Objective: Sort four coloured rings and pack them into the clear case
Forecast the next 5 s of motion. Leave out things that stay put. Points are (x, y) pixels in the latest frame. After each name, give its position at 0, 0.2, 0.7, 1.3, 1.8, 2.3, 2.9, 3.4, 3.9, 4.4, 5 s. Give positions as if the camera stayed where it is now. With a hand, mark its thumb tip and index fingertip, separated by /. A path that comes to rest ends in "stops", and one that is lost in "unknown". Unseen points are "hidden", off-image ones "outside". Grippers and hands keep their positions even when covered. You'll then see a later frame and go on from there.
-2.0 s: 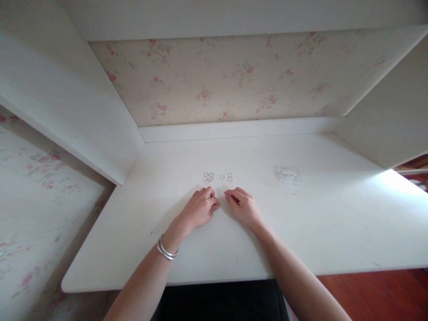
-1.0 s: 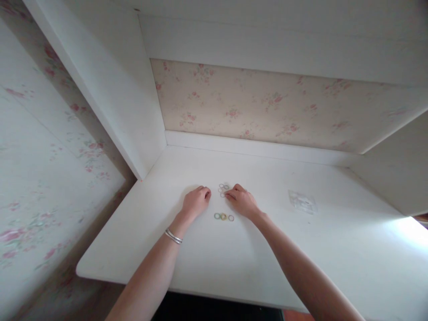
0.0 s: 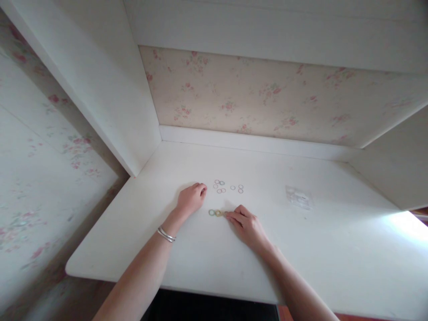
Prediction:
thin pink ring: (219, 191) (219, 191) (219, 191) (219, 198) (228, 213) stops
thin pink ring: (223, 190) (223, 190) (223, 190) (223, 190) (223, 190) (223, 190) (223, 190) (227, 196) (226, 214) stops
pale pink ring: (215, 186) (215, 186) (215, 186) (215, 186) (215, 186) (215, 186) (215, 186) (215, 186) (215, 186) (215, 186) (215, 196)
left hand: (206, 191)/(207, 191) (205, 191)/(207, 191) (218, 197)/(220, 194) (219, 198)/(219, 201) (231, 213)/(230, 216) (230, 211)/(230, 216) (212, 189)/(213, 190) (211, 190)/(213, 191) (212, 191)/(212, 192) (214, 195)/(217, 190) (215, 196)/(215, 198)
right hand: (231, 217)/(225, 217) (231, 217)/(225, 217) (241, 209)/(236, 209) (242, 208)/(236, 209) (242, 209)/(236, 209) (242, 209)/(236, 209) (232, 202)/(227, 196) (231, 198)/(228, 201) (232, 215)/(227, 216) (232, 215)/(228, 216) (238, 207)/(235, 208)

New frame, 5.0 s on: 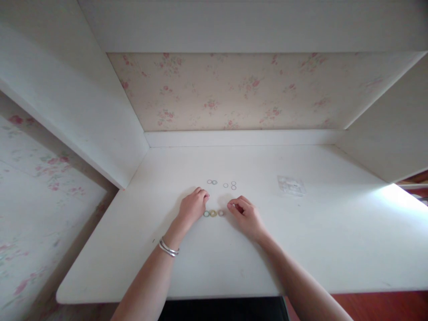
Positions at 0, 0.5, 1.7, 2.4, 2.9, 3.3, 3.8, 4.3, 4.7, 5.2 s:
pale pink ring: (208, 197) (218, 210) (221, 213) stops
thin teal ring: (225, 185) (225, 185) (225, 185) (225, 186) (229, 203) (229, 212) stops
thin teal ring: (214, 182) (214, 182) (214, 182) (214, 182) (214, 182) (214, 182) (214, 182) (215, 182) (216, 191) (229, 210)
left hand: (207, 197)/(208, 198) (217, 208)/(218, 210) (200, 193)/(202, 193) (201, 196)/(203, 199) (201, 198)/(203, 199) (202, 196)/(204, 198) (208, 194)/(210, 194) (215, 185)/(216, 185) (217, 191)/(218, 192) (231, 210)/(232, 212)
right hand: (231, 205)/(228, 207) (231, 205)/(228, 207) (233, 208)/(229, 210) (226, 193)/(223, 188) (229, 204)/(227, 206) (232, 214)/(228, 215) (243, 207)/(239, 208) (244, 208)/(238, 209) (244, 205)/(239, 207) (246, 203)/(241, 204)

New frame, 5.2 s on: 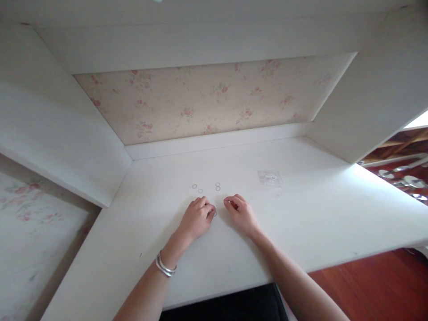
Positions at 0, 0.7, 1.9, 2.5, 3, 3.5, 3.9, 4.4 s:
thin teal ring: (201, 191) (201, 191) (214, 212) stops
left hand: (214, 211)/(215, 213) (187, 195)/(189, 196) (186, 200)/(188, 201) (187, 200)/(189, 200) (187, 199)/(188, 200) (188, 199)/(190, 199) (215, 186)/(217, 186) (216, 186)/(217, 185)
right hand: (227, 202)/(224, 203) (225, 202)/(222, 204) (218, 214)/(214, 217) (215, 217)/(212, 218) (216, 215)/(213, 217) (217, 215)/(213, 218) (224, 207)/(219, 209) (229, 200)/(225, 202)

